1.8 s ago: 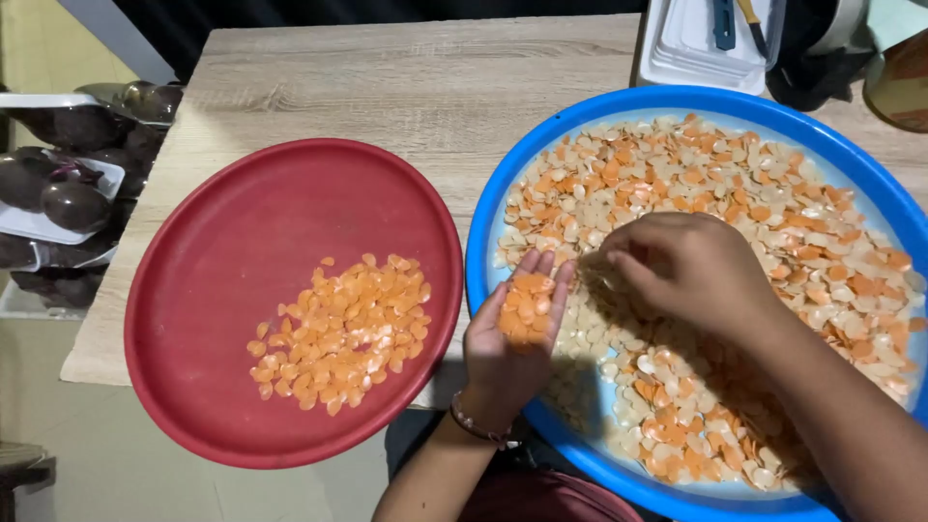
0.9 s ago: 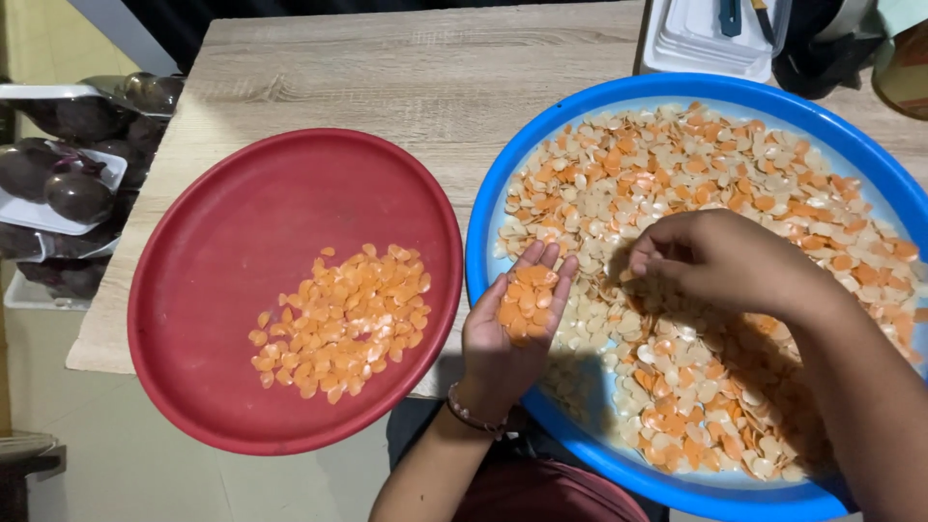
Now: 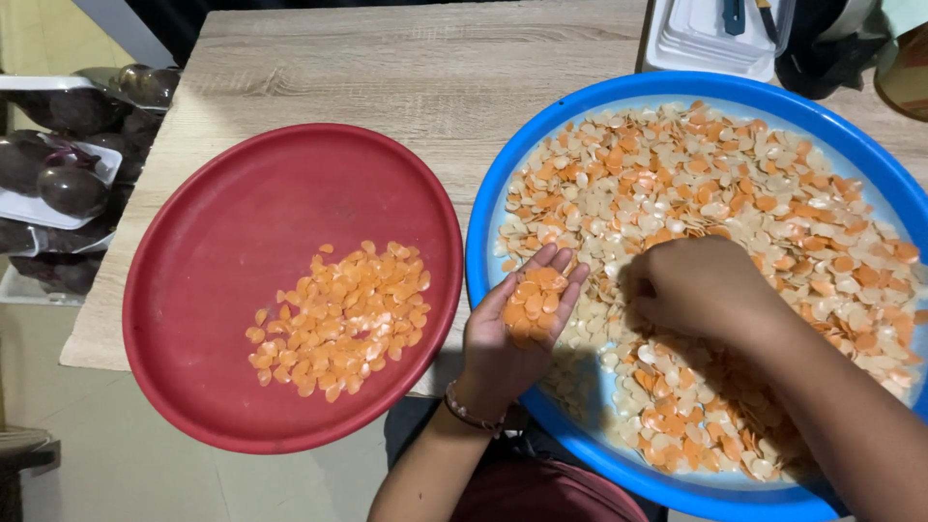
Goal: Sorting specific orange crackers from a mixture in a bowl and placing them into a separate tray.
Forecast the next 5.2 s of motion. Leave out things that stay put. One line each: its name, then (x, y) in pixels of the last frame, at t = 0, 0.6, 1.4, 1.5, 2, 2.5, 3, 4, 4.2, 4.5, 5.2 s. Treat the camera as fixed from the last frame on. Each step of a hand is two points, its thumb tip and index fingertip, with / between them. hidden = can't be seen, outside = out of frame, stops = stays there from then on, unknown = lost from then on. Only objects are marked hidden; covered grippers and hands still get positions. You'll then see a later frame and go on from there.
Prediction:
right hand: (640, 305)/(639, 319) (635, 265)/(615, 263) (646, 298)/(652, 309) (654, 300)/(656, 317) (685, 271)/(665, 278) (631, 253)/(618, 253) (672, 316)/(647, 323) (618, 352)/(623, 344) (620, 351)/(631, 345) (588, 296)/(584, 289) (635, 366)/(653, 382)

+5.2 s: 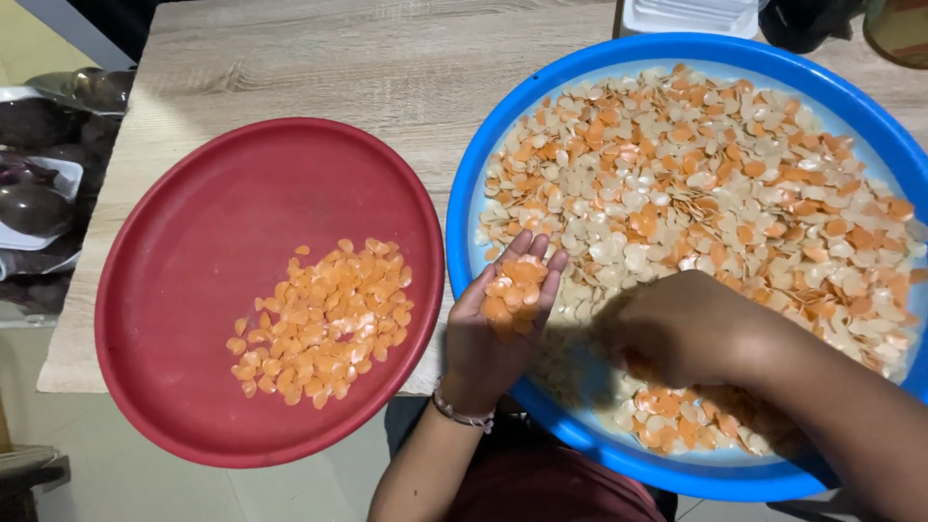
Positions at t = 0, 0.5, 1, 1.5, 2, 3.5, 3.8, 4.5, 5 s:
handful of orange crackers: (513, 293) (511, 295) (520, 295) (538, 309) (537, 307) (526, 289) (529, 290) (529, 298) (579, 336)
left hand: (494, 268)/(527, 235) (492, 268)/(527, 232) (502, 264)/(538, 235) (529, 262)/(568, 245) (526, 260)/(557, 248) (506, 262)/(543, 235) (574, 293)/(557, 245) (540, 281)/(551, 245) (566, 307)/(601, 283)
right hand: (627, 349)/(647, 364) (638, 338)/(624, 349) (600, 288)/(578, 286) (545, 292)/(536, 282) (557, 278)/(539, 263) (662, 338)/(640, 340) (673, 420)/(636, 386) (705, 373)/(688, 344) (680, 332)/(660, 293)

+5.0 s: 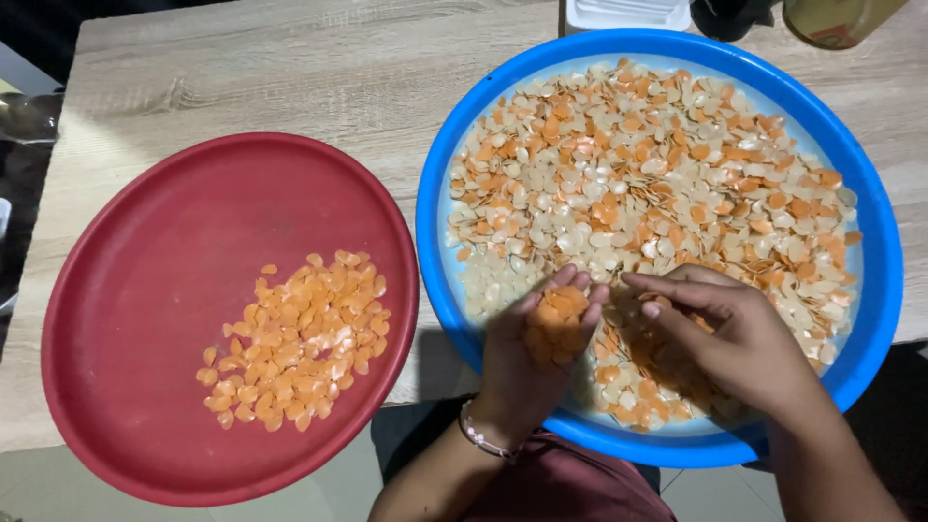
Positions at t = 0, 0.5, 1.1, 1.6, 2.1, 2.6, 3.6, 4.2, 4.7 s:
right hand: (651, 309)/(629, 273) (640, 319)/(624, 273) (659, 397)/(654, 360) (681, 362)/(656, 342) (595, 377)/(603, 315) (664, 388)/(653, 371) (680, 377)/(676, 357) (672, 359)/(663, 340) (663, 364)/(657, 350)

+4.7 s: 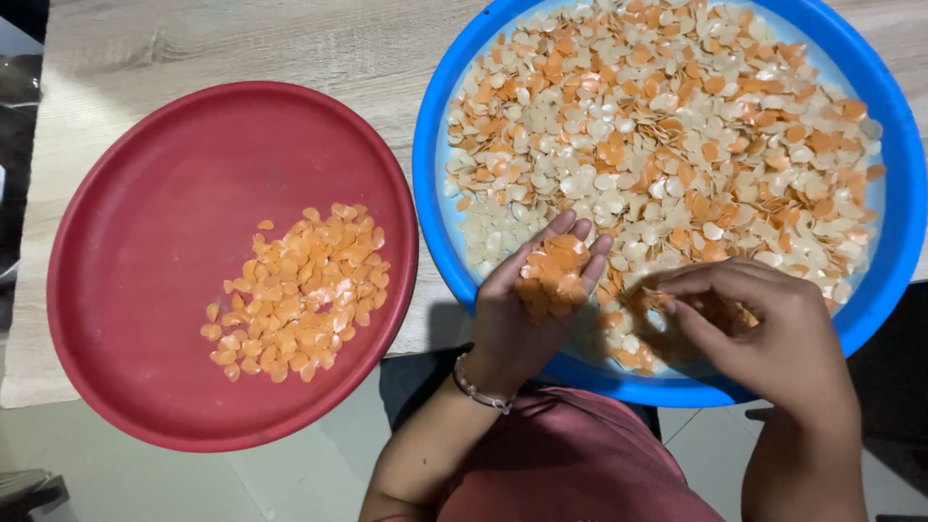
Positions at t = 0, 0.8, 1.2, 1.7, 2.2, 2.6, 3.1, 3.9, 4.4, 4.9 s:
right hand: (668, 309)/(663, 295) (688, 309)/(664, 289) (599, 287)/(598, 258) (692, 303)/(674, 288) (677, 314)/(672, 314) (659, 319)/(663, 300) (680, 294)/(680, 284) (607, 260)/(596, 237) (590, 275)/(598, 261) (583, 271)/(602, 260)

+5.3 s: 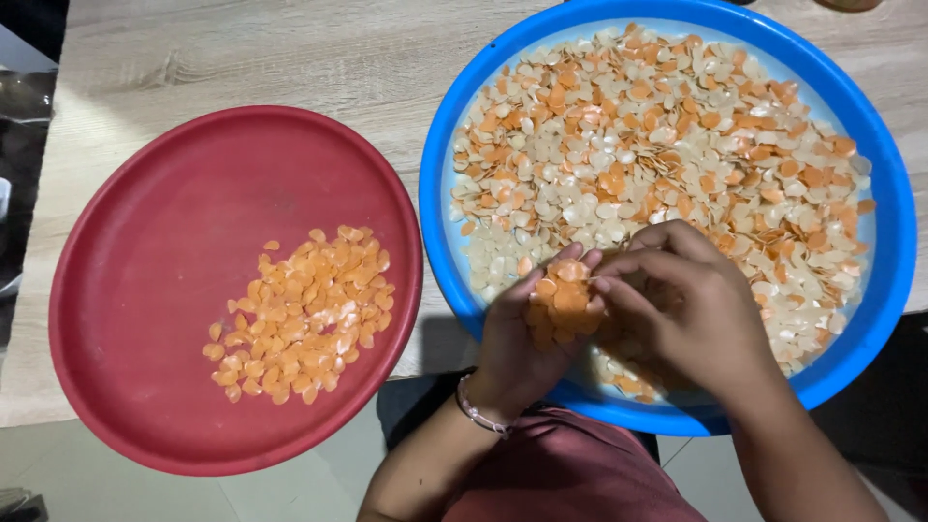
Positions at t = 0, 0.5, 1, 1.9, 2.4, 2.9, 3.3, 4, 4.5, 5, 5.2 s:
handful of orange crackers: (563, 302) (384, 295) (266, 325) (212, 346) (183, 387) hidden hidden hidden hidden hidden hidden
left hand: (537, 272)/(575, 247) (351, 284)/(366, 242) (239, 322)/(235, 286) (143, 348)/(173, 288) (69, 408)/(128, 331) (101, 453)/(165, 357) (78, 479)/(120, 374) (374, 380)/(398, 364) (452, 292)/(456, 252) (421, 290)/(426, 243) (432, 287)/(441, 240)
right hand: (601, 290)/(603, 274) (662, 259)/(665, 250) (722, 315)/(743, 315) unknown

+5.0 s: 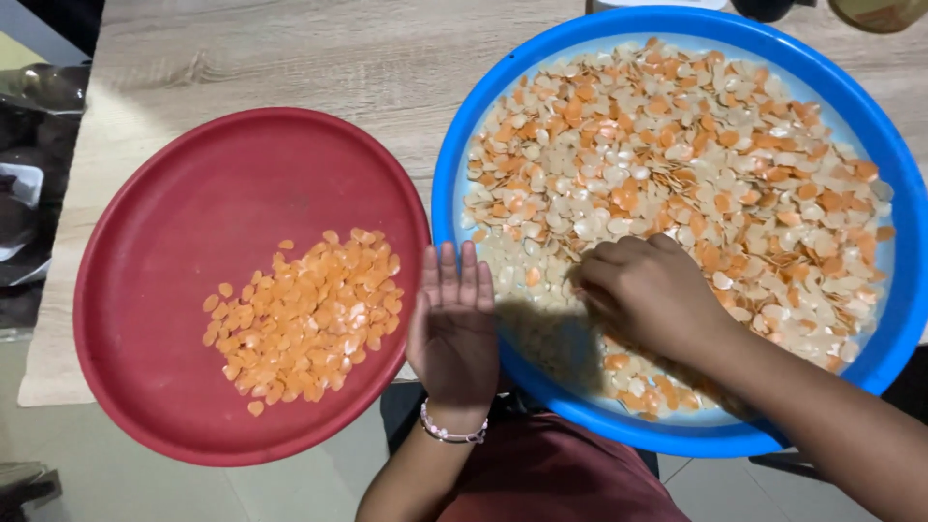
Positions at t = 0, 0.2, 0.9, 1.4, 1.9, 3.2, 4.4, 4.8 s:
small bunch of orange crackers: hidden hidden (496, 307) (502, 299) (484, 303) (480, 307) stops
left hand: (419, 294)/(429, 247) (431, 292)/(444, 245) (445, 290)/(469, 245) (447, 288)/(472, 243) (440, 293)/(462, 245) stops
right hand: (584, 299)/(583, 287) (582, 298)/(583, 293) (547, 284)/(550, 272) (512, 281)/(499, 273) (527, 236)/(524, 227) (502, 230)/(485, 225) (517, 219)/(514, 198) (524, 216)/(519, 203)

